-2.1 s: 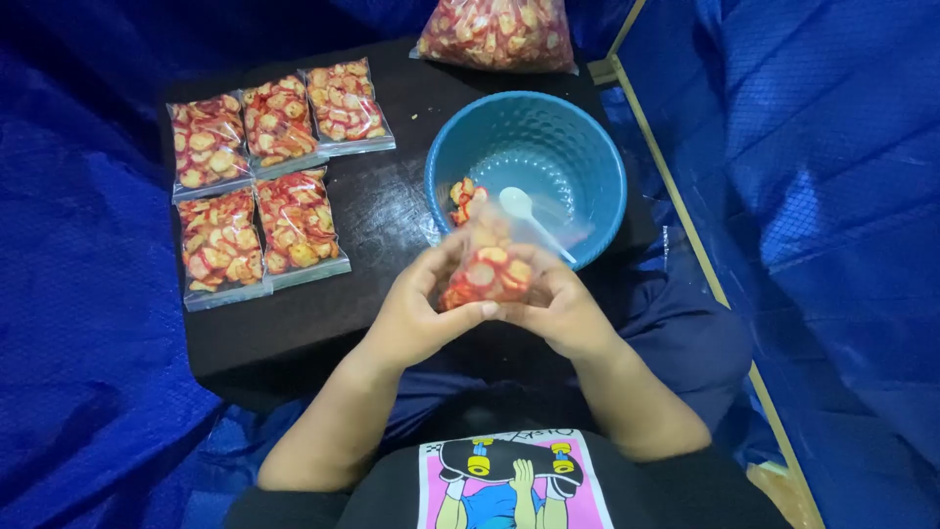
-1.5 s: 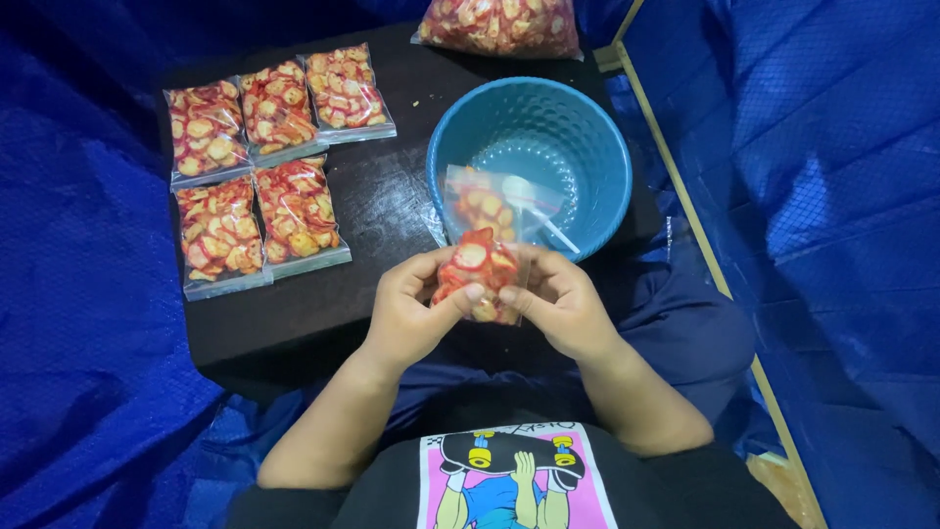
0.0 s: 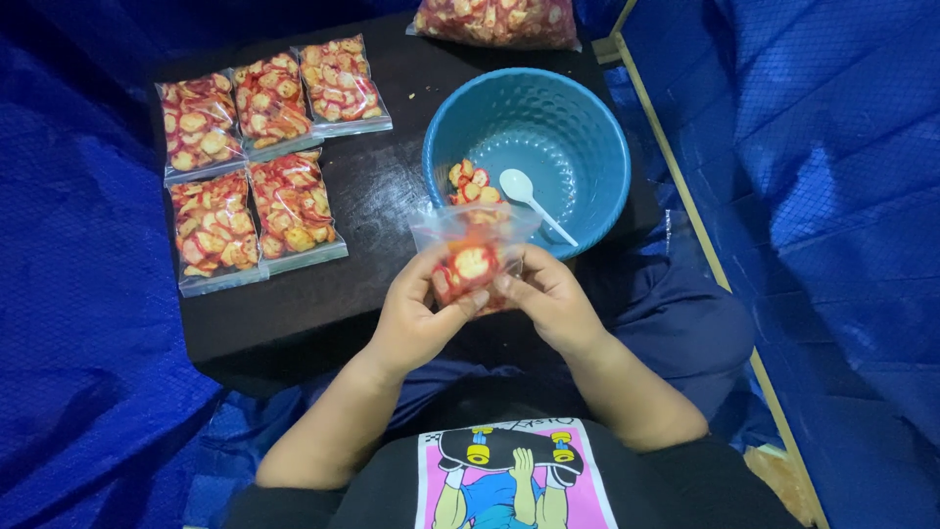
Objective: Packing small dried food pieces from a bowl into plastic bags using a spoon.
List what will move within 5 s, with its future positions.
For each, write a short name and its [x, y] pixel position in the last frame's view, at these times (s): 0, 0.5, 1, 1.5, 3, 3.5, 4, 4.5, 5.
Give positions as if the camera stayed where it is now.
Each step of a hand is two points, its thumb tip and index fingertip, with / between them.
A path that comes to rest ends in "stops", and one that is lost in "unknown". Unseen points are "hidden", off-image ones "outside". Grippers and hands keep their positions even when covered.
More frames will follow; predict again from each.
clear zip bag of red-edged chips: [473, 262] [472, 273] [505, 272] [499, 252] [493, 247] [498, 251] [484, 264] [473, 255] [457, 257]
left hand: [494, 304]/[481, 258] [481, 297]/[472, 258] [503, 342]/[485, 258] [480, 302]/[465, 252] [487, 316]/[459, 221] [468, 298]/[456, 227] [482, 319]/[477, 274] [470, 282]/[467, 256] [463, 302]/[449, 249]
right hand: [493, 281]/[487, 270] [518, 272]/[503, 258] [543, 246]/[532, 239] [498, 305]/[537, 195] [518, 273]/[542, 193] [506, 283]/[543, 192] [499, 294]/[540, 194] [496, 274]/[520, 203] [464, 285]/[476, 215]

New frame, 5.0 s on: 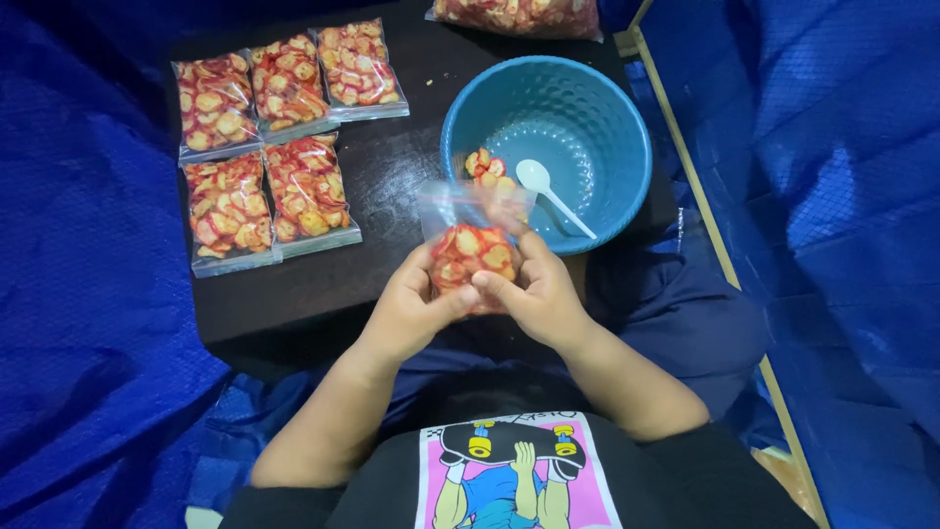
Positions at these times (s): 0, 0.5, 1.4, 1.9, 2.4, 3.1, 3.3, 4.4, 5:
clear zip bag of red-edged chips: [473, 250] [446, 257] [436, 165] [427, 178] [419, 188] stops
white plastic spoon: [551, 195] [551, 195] [551, 195] [551, 183] [544, 144] [537, 129] [500, 129] [533, 145] [498, 115]
left hand: [477, 295]/[465, 242] [450, 307]/[438, 234] [458, 202]/[441, 118] [466, 237]/[447, 129] [454, 246]/[444, 147] [455, 237]/[440, 143] stops
right hand: [480, 279]/[493, 208] [473, 218]/[474, 193] [439, 178]/[445, 192] [565, 213]/[570, 193] [577, 146]/[560, 151] [574, 143]/[566, 133] [553, 141]/[536, 131] [585, 152]/[552, 144] [585, 137]/[533, 124]

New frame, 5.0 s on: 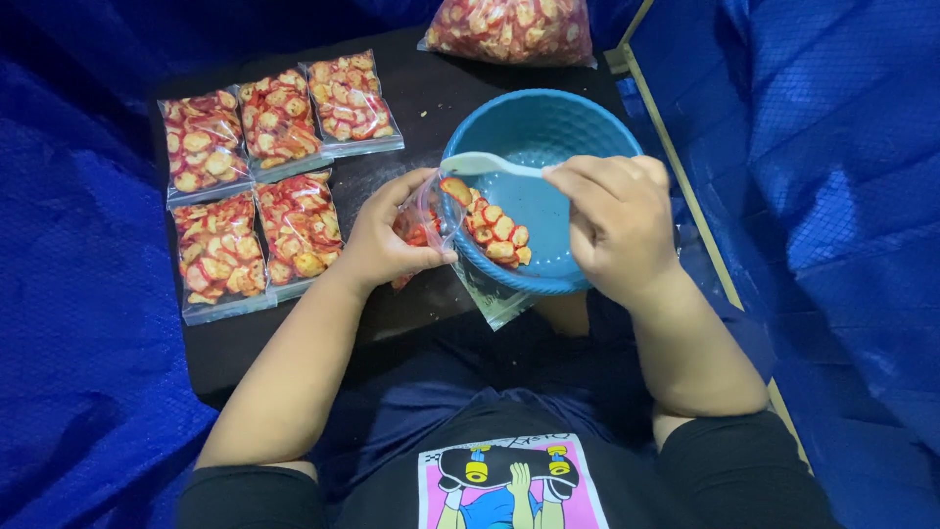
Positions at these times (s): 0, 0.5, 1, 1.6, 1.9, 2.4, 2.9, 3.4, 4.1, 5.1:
clear zip bag of red-edged chips: [423, 222] [420, 222] [415, 218] [438, 261] [470, 291] [466, 287] [456, 284] [465, 289] [456, 290] [463, 280]
white plastic spoon: [504, 166] [528, 180] [534, 232] [559, 201] stops
left hand: [458, 271]/[439, 180] [458, 268]/[437, 178] [450, 259]/[429, 171] [474, 261]/[420, 189] [481, 318]/[428, 231] [483, 347]/[460, 294] [476, 344]/[453, 297] [465, 324]/[457, 299] [458, 321]/[444, 292] [475, 316]/[458, 291]
right hand: [588, 182]/[537, 171] [597, 205]/[567, 202] [566, 263]/[539, 255] [459, 357]/[488, 255] [464, 341]/[475, 276] [486, 313]/[480, 290] [475, 338]/[473, 278] [484, 310]/[481, 294] [484, 311]/[478, 273] [481, 327]/[477, 303]

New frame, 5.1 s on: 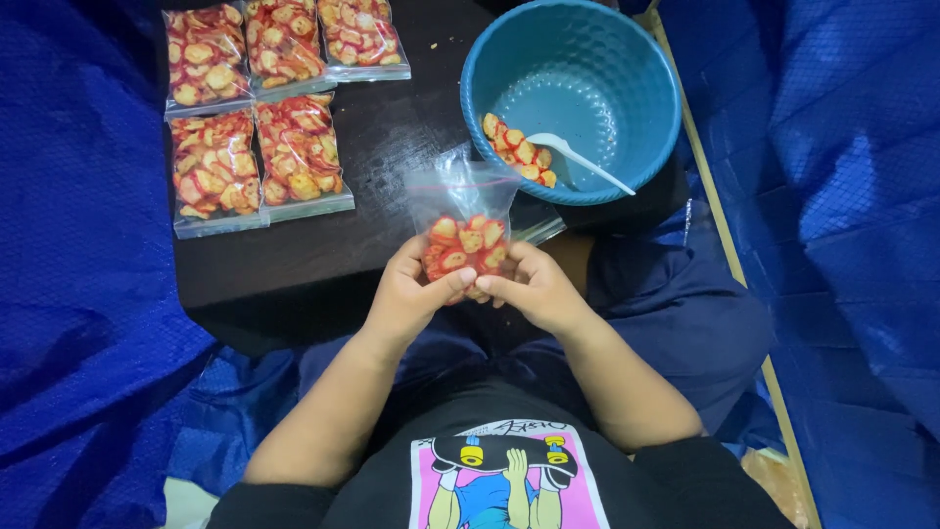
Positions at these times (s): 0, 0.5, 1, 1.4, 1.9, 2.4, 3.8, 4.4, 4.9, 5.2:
left hand: [476, 273]/[459, 246] [465, 274]/[458, 245] [468, 283]/[460, 246] [470, 283]/[460, 250] [475, 293]/[457, 242] [476, 306]/[458, 249] [468, 283]/[460, 272] [454, 270]/[455, 255] [463, 272]/[453, 230] [448, 263]/[450, 244]
right hand: [481, 285]/[478, 260] [481, 277]/[478, 252] [488, 278]/[482, 249] [493, 263]/[486, 245] [499, 249]/[485, 248] [487, 266]/[478, 241] [495, 264]/[491, 222] [484, 274]/[482, 248] [495, 270]/[497, 222] [506, 261]/[496, 237]

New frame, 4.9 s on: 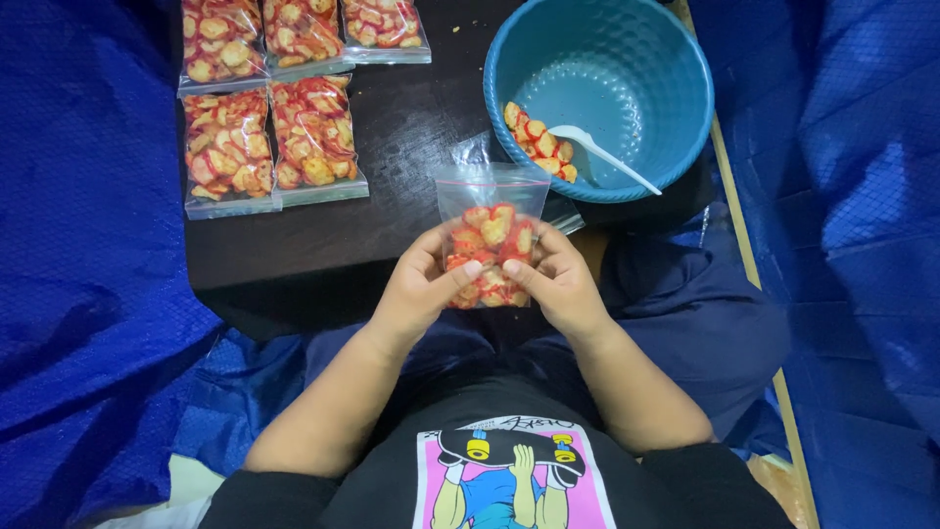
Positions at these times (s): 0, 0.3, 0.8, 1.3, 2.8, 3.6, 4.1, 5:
clear zip bag of red-edged chips: [489, 241] [485, 237] [492, 233] [447, 253] [501, 250] [452, 213] [497, 266] [468, 132]
left hand: [480, 266]/[471, 223] [465, 257]/[467, 237] [476, 266]/[432, 199] [464, 270]/[444, 210] [483, 296]/[489, 258] [452, 255]/[450, 216] [481, 309]/[494, 249] [485, 178]/[473, 76]
right hand: [512, 266]/[516, 218] [523, 257]/[513, 232] [508, 263]/[512, 232] [493, 293]/[495, 277] [500, 303]/[512, 269] [530, 278]/[532, 244] [531, 248]/[543, 251] [541, 126]/[540, 110]

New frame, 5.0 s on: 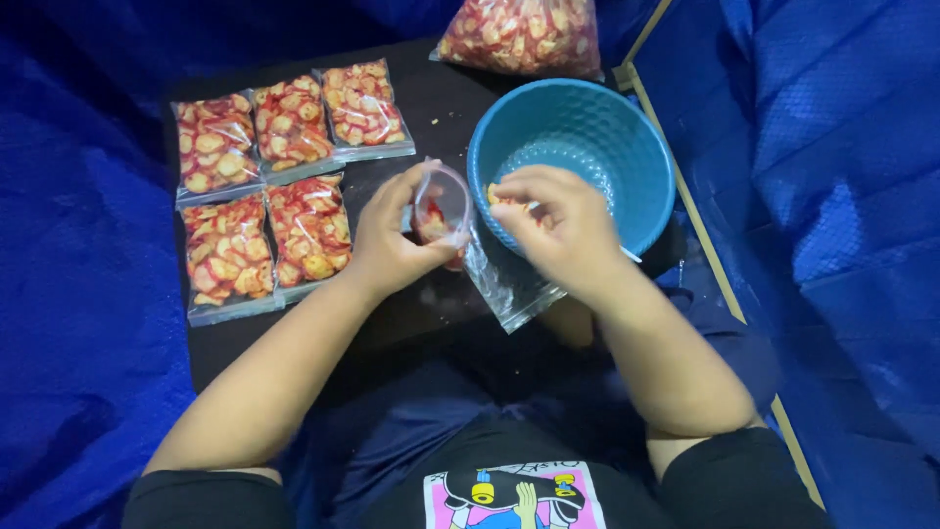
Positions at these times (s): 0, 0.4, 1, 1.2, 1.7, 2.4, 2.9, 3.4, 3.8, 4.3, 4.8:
clear zip bag of red-edged chips: [438, 213] [437, 232] [443, 227] [445, 234] [458, 241] [468, 243] [469, 247] [457, 239] [452, 245] [449, 238] [448, 249]
white plastic spoon: [629, 254] [569, 219] [582, 220] [582, 217] [574, 201] [506, 229] [508, 221] [596, 194] [580, 242] [562, 240] [578, 229]
left hand: [458, 250]/[437, 168] [461, 271]/[431, 180] [468, 272]/[432, 176] [469, 260]/[439, 183] [480, 271]/[458, 190] [492, 291]/[460, 182] [487, 291]/[464, 196] [483, 288]/[446, 182] [466, 274]/[452, 191] [469, 279]/[442, 186] [468, 293]/[438, 197]
right hand: [496, 208]/[494, 194] [583, 239]/[579, 213] [608, 218]/[593, 217] [612, 215]/[599, 213] [609, 207]/[595, 199] [530, 225]/[518, 228] [543, 220]/[527, 219] [633, 205]/[612, 197] [616, 240]/[597, 238] [595, 237]/[581, 237] [603, 236]/[589, 231]

